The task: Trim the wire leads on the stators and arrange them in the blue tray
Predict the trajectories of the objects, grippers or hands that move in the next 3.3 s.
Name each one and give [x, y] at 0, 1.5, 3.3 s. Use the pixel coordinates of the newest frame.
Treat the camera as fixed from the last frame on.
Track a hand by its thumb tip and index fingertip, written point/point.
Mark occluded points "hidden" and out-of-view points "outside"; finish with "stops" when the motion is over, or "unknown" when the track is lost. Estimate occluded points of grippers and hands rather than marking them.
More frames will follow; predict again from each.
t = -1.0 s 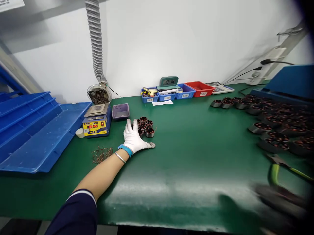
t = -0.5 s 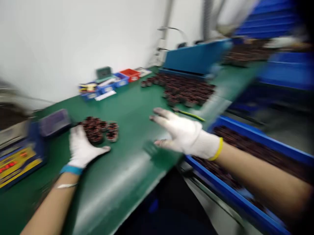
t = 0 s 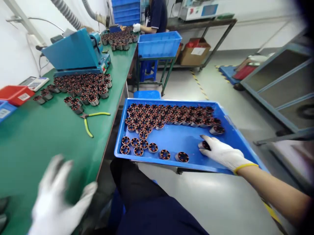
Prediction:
bunch of copper-wound stators: [141, 124] [143, 130] [66, 187]
left hand: [105, 170]/[102, 154] [143, 135]/[138, 122] [56, 230]/[31, 208]
right hand: [199, 147]/[199, 136] [147, 137]/[146, 126] [72, 212]/[65, 194]

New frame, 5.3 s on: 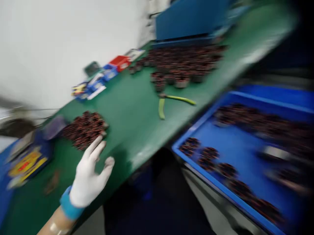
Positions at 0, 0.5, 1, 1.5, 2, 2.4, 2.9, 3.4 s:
left hand: [111, 158]/[109, 142] [252, 162]/[250, 147] [279, 164]/[282, 155] [292, 176]/outside [285, 175]/[313, 138] [280, 174]/outside [287, 171]/[313, 143] [283, 174]/[284, 152]

